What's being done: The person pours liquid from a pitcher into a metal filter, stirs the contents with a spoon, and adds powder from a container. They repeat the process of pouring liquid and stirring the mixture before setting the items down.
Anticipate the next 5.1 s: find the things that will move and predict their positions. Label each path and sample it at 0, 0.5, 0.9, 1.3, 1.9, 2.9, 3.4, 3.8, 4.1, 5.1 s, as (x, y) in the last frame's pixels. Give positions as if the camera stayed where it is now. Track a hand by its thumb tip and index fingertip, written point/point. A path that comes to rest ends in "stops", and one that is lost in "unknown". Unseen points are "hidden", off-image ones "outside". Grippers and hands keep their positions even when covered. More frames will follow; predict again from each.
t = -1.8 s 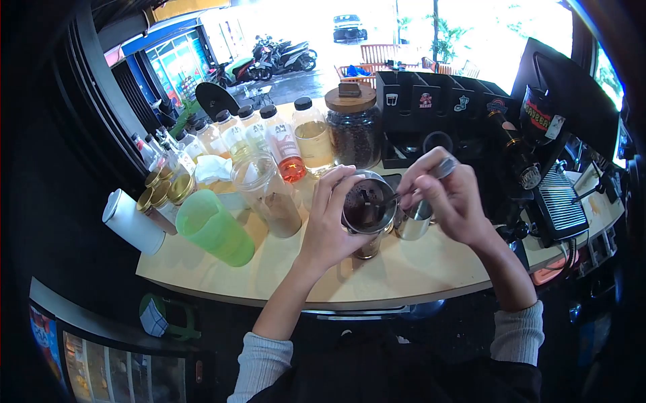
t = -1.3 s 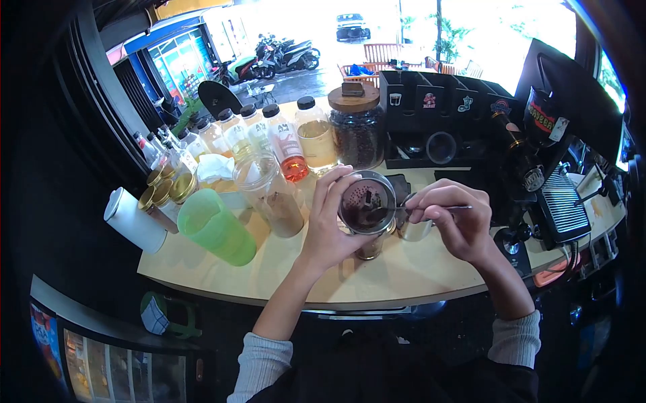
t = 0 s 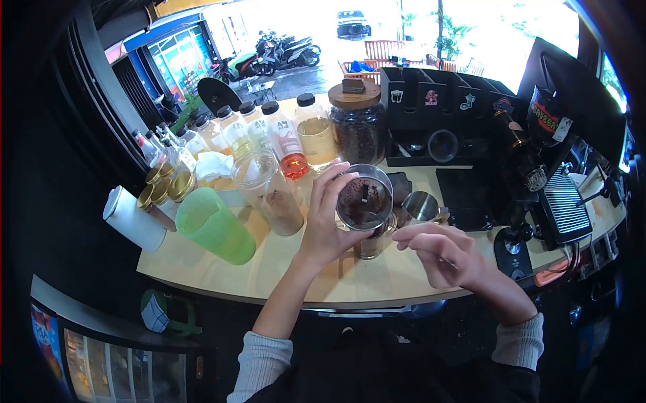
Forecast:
metal coffee drip filter: (363, 198) (365, 200) (363, 204) (366, 204) (369, 212) stops
long metal spoon: (394, 238) (414, 227) (416, 210) (407, 208) (383, 204) (331, 169) (329, 167) (327, 165) (324, 165) (321, 168)
stainless steel pitcher: (419, 211) (419, 211) (419, 211) (419, 211) hidden (433, 199) (412, 163) (398, 165) (396, 167) (390, 173)
left hand: (373, 223)/(356, 174) (374, 225)/(358, 174) (377, 224)/(355, 174) (379, 226)/(359, 174) (374, 208)/(373, 185) (345, 174)/(345, 171) (345, 173)/(342, 174) (343, 172)/(343, 171) (343, 172)/(340, 173) (337, 174)/(334, 174)
right hand: (410, 251)/(411, 243) (417, 240)/(417, 235) (430, 220)/(424, 215) (405, 217)/(401, 207) (380, 210)/(373, 193) (456, 187)/(456, 198) (420, 138)/(428, 146) (398, 147)/(416, 147) (394, 148)/(410, 146) (386, 155)/(410, 150)

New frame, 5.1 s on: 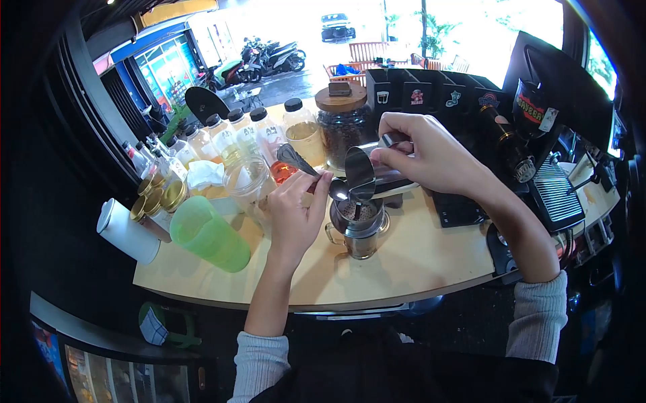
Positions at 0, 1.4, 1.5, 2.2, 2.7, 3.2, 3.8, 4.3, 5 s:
long metal spoon: (312, 171) (313, 174) (314, 175) (315, 178) (323, 181) (326, 185) (360, 198) (371, 201) (388, 206)
stainless steel pitcher: (380, 171) (388, 169) (388, 173) (404, 171) (408, 163) (413, 207) (408, 208) stops
left hand: (328, 175)/(324, 177) (330, 178)/(327, 178) (330, 178)/(328, 178) (331, 181)/(328, 181) (334, 184)/(331, 183) (342, 187)/(337, 182) (357, 193)/(362, 185) (370, 227)/(336, 176) (374, 224)/(343, 175)
right hand: (375, 155)/(398, 149) (388, 152)/(413, 146) (388, 156)/(413, 148) (405, 158)/(422, 148) (418, 144)/(429, 149) (430, 192)/(433, 201) (421, 198)/(422, 167) (397, 221)/(388, 209) (415, 215)/(409, 210)

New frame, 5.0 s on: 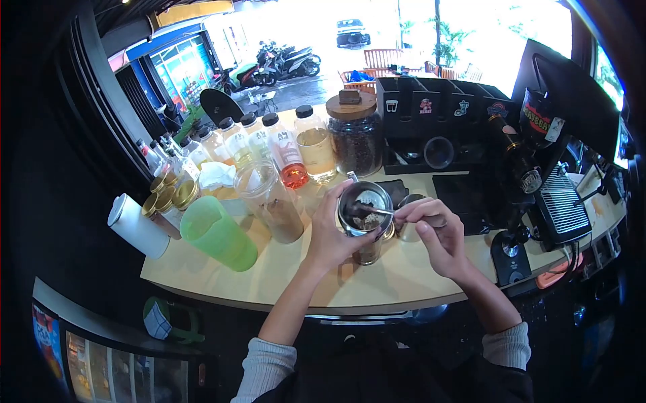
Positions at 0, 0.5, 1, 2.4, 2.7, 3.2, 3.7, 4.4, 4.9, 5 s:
long metal spoon: (389, 213) (401, 210) (384, 228) (344, 220) (410, 201) (452, 222) (414, 251) (407, 257) stops
stainless steel pitcher: (410, 219) (410, 219) (410, 219) (410, 219) (410, 219) (410, 219) (410, 219) (397, 219) (382, 206) (372, 201)
left hand: (377, 230)/(348, 182) (366, 235)/(348, 181) (367, 236)/(346, 184) (357, 235)/(343, 185) (368, 229)/(355, 178) (366, 229)/(349, 186) (368, 232)/(349, 188) (367, 235)/(345, 190) (363, 233)/(344, 188) (363, 233)/(344, 187)
right hand: (414, 223)/(409, 217) (430, 199)/(414, 203) (411, 238)/(413, 234) (431, 214)/(416, 215) (475, 203)/(448, 196) (503, 224)/(481, 216) (439, 256)/(434, 253) (437, 219)/(439, 210) (444, 187)/(449, 193) (444, 174)/(450, 180)

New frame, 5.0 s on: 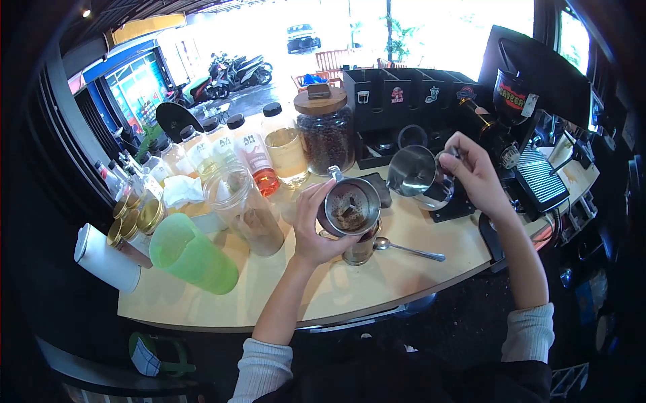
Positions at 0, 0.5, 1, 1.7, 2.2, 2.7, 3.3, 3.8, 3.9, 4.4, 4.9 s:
stainless steel pitcher: (420, 176) (394, 170) (387, 173) (388, 168) (392, 168) (399, 182) (394, 180) (395, 181) (398, 184) (407, 181) (417, 170)
right hand: (440, 155)/(446, 161) (398, 154)/(418, 147) (392, 159)/(407, 146) (390, 158)/(405, 141) (393, 158)/(408, 143) (398, 176)/(423, 168) (399, 172)/(410, 156) (401, 173)/(413, 157) (403, 177)/(416, 163) (411, 174)/(429, 160) (425, 156)/(443, 154)

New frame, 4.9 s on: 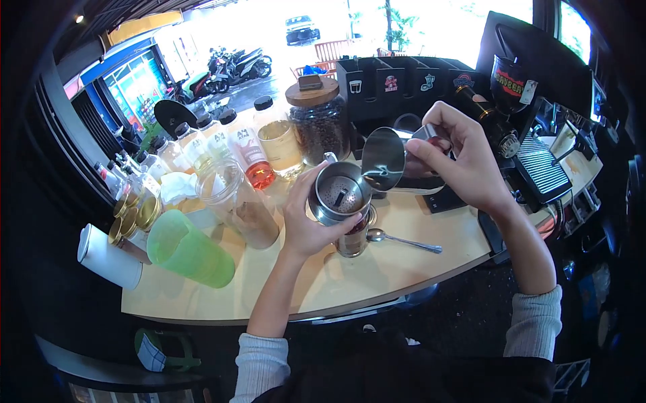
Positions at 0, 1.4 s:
stainless steel pitcher: (401, 160) (400, 205)
right hand: (411, 145)/(430, 142) (420, 194)/(423, 201)

